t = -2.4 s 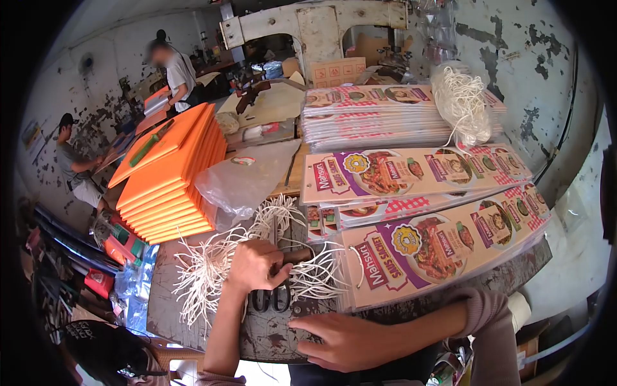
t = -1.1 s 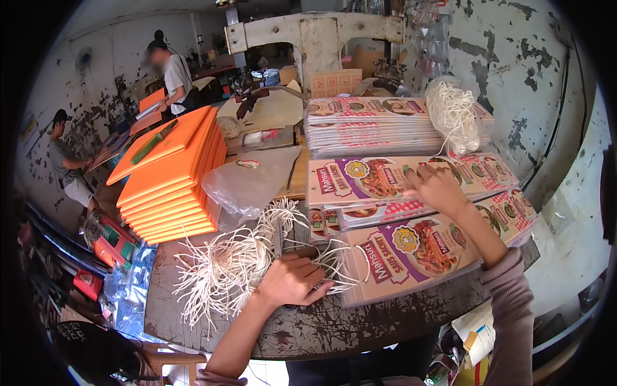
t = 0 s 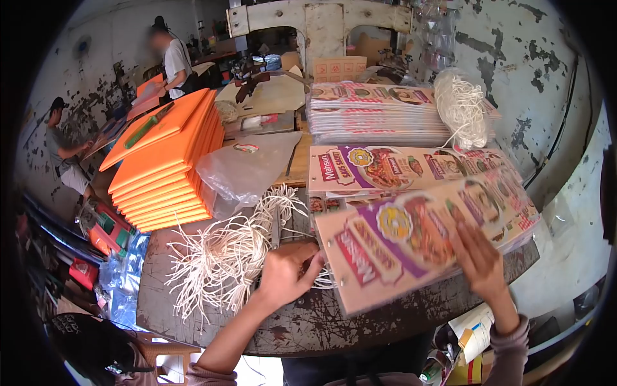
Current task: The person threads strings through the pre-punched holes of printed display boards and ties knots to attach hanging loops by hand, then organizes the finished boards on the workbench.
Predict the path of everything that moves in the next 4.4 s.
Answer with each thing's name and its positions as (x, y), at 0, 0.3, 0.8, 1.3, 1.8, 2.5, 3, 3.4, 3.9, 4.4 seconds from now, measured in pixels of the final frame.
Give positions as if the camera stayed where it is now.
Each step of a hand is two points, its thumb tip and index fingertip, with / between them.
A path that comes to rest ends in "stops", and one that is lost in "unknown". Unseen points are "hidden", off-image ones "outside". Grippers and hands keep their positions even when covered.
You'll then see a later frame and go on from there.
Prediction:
white string: hidden hidden hidden hidden hidden hidden hidden (404, 294) (381, 183) (396, 189)
wooden-handled awl: (299, 244) (299, 244) (299, 244) (299, 244) (299, 244) (299, 244) (299, 244) (307, 241) (305, 244) (317, 265)
left hand: (323, 257)/(316, 260) (346, 287)/(352, 265) (350, 290)/(355, 268) (351, 289)/(352, 263) (332, 260)/(330, 245) (268, 229)/(269, 220) (266, 227)/(267, 219) (316, 254)/(313, 258) (298, 255)/(299, 238) (348, 278)/(333, 244)
right hand: (463, 256)/(455, 233) (460, 273)/(455, 254) (458, 270)/(453, 253) (450, 285)/(450, 256) (359, 322)/(349, 310) (245, 353)/(234, 343) (487, 341)/(486, 339) (420, 289)/(408, 278) (409, 222)/(406, 212) (349, 273)/(341, 237)

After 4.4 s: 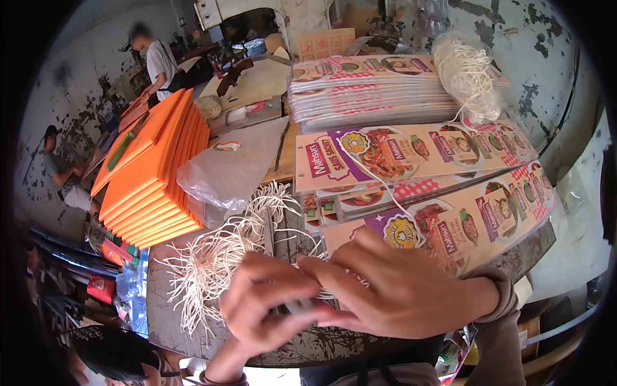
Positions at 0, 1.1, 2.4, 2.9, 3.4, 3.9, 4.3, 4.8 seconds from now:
printed Mahsuri display board: (446, 235) (435, 235) stops
white string: (393, 199) (381, 189) (388, 186) (374, 218) (385, 218) (398, 191) (401, 192) (406, 194)
wooden-handled awl: (294, 307) (373, 307) (358, 249) (318, 340) (316, 316) stops
left hand: (335, 313)/(310, 282) (337, 299)/(344, 297) (335, 293)/(342, 292) (288, 253)/(302, 253) (302, 268)/(311, 268) (329, 301)/(340, 286) stops
right hand: (337, 305)/(322, 271) (352, 302)/(360, 297) (339, 261)/(347, 234) (326, 358)/(314, 357) (324, 343)/(308, 326) (354, 292)/(350, 285) (359, 300)/(357, 287) (357, 291)/(346, 281)

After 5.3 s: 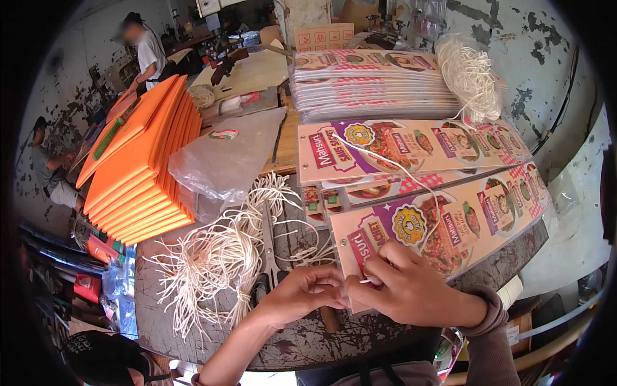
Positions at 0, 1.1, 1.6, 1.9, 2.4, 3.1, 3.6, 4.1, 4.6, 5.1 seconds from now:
printed Mahsuri display board: (448, 228) (447, 220) (444, 215) (446, 217) (444, 222) (443, 224) (447, 223) (450, 227) stops
white string: (422, 186) (420, 231) (418, 186) (364, 238) (345, 256) (337, 256) (298, 265) (284, 271) (304, 258) (309, 260)
left hand: (341, 295)/(350, 284) (301, 260)/(299, 261) (299, 255)/(298, 256) (279, 222)/(281, 224) (325, 239)/(329, 232) (319, 234)/(324, 224) (251, 221)/(254, 220) (291, 258)/(301, 252) (256, 287)/(288, 231) (247, 318)/(282, 247)
right hand: (361, 296)/(362, 284) (487, 233)/(469, 239) (507, 90)/(506, 93) (359, 200)/(363, 195) (346, 211)/(344, 202) (339, 225)/(335, 215) (330, 252)/(322, 220) (328, 278)/(309, 250) (305, 301)/(306, 283) (321, 277)/(332, 265)

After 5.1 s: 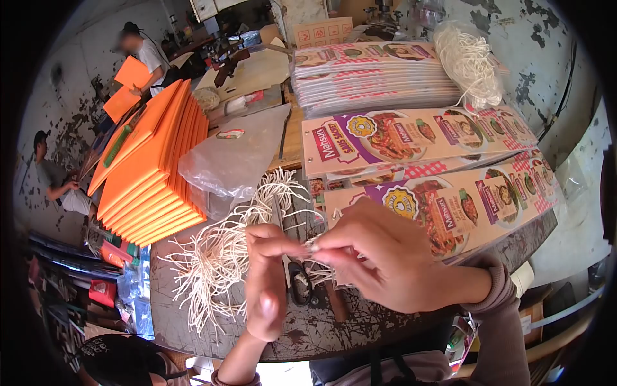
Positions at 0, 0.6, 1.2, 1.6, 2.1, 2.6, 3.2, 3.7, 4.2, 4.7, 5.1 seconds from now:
white string: (312, 247) (301, 255) (301, 245) (299, 244) (312, 253) (322, 252) (318, 253) (326, 240) (314, 240) (326, 250) (314, 264)
left hand: (254, 303)/(288, 237) (284, 237)/(301, 237) (298, 245)/(314, 254) (295, 245)/(313, 247) (309, 256)/(307, 252) (310, 254)/(314, 242) (308, 255)/(288, 233) (314, 254)/(312, 239) (290, 240)/(285, 241) (323, 254)/(312, 244) (312, 261)/(304, 258)
right hand: (324, 263)/(334, 252) (316, 263)/(326, 250) (318, 292)/(306, 282) (323, 286)/(314, 267) (315, 263)/(316, 251) (319, 238)/(315, 227) (320, 263)/(321, 246) (332, 241)/(323, 231) (331, 241)/(325, 231) (340, 253)/(333, 239) (340, 260)/(334, 241)

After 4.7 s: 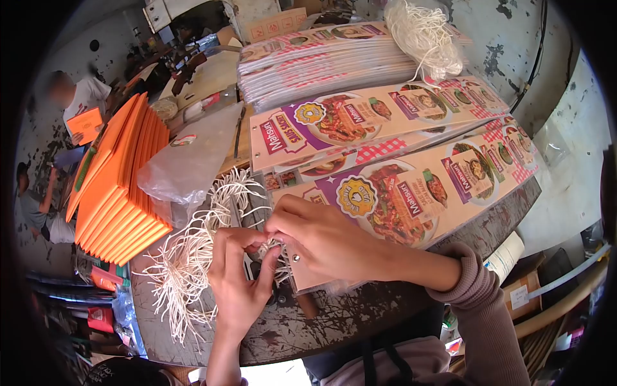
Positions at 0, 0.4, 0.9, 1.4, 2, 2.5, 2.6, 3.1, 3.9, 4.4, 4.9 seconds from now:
printed Mahsuri display board: (410, 199) (410, 199) (410, 199) (419, 194) (424, 198) (427, 191) stops
white string: (270, 246) (259, 262) (261, 260) (321, 236) stops
left hand: (273, 251)/(258, 241) (264, 259)/(252, 257) (252, 272)/(235, 269) (333, 296)/(265, 219) (341, 276)/(296, 232) (337, 208)/(298, 146) (312, 119)/(291, 72) (309, 58)/(288, 37) unknown
right hand: (291, 247)/(280, 234) (292, 255)/(279, 236) (289, 253)/(281, 241) (523, 121)/(507, 117) (522, 144)/(519, 137) (535, 155)/(536, 149) (521, 187)/(523, 178) (485, 209)/(489, 197) unknown

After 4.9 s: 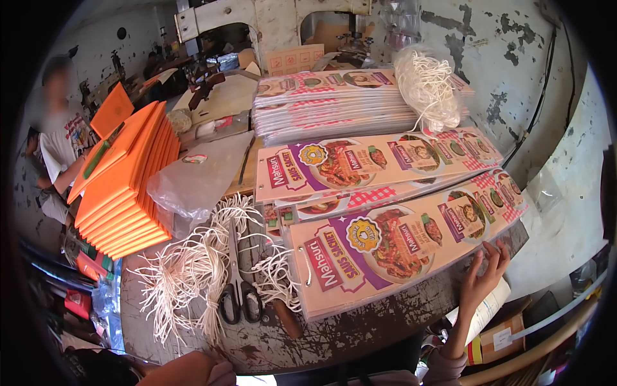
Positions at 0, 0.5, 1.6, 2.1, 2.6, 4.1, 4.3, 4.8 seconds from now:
printed Mahsuri display board: (365, 159) (365, 159) (376, 153) (409, 212) (408, 237) stops
white string: hidden hidden hidden hidden hidden (295, 323) (302, 339) (455, 317)
left hand: outside/(306, 367) outside/(302, 365) (256, 162)/(260, 161) (282, 307)/(278, 276) (302, 298)/(292, 304) (331, 361)/(337, 356) outside (278, 315)/(279, 307)
right hand: (482, 253)/(486, 247) (482, 253)/(486, 247) (438, 218)/(440, 210) (499, 203)/(484, 201) (488, 229)/(482, 246) (407, 343)/(411, 328) outside/(372, 378) (559, 276)/(558, 272)

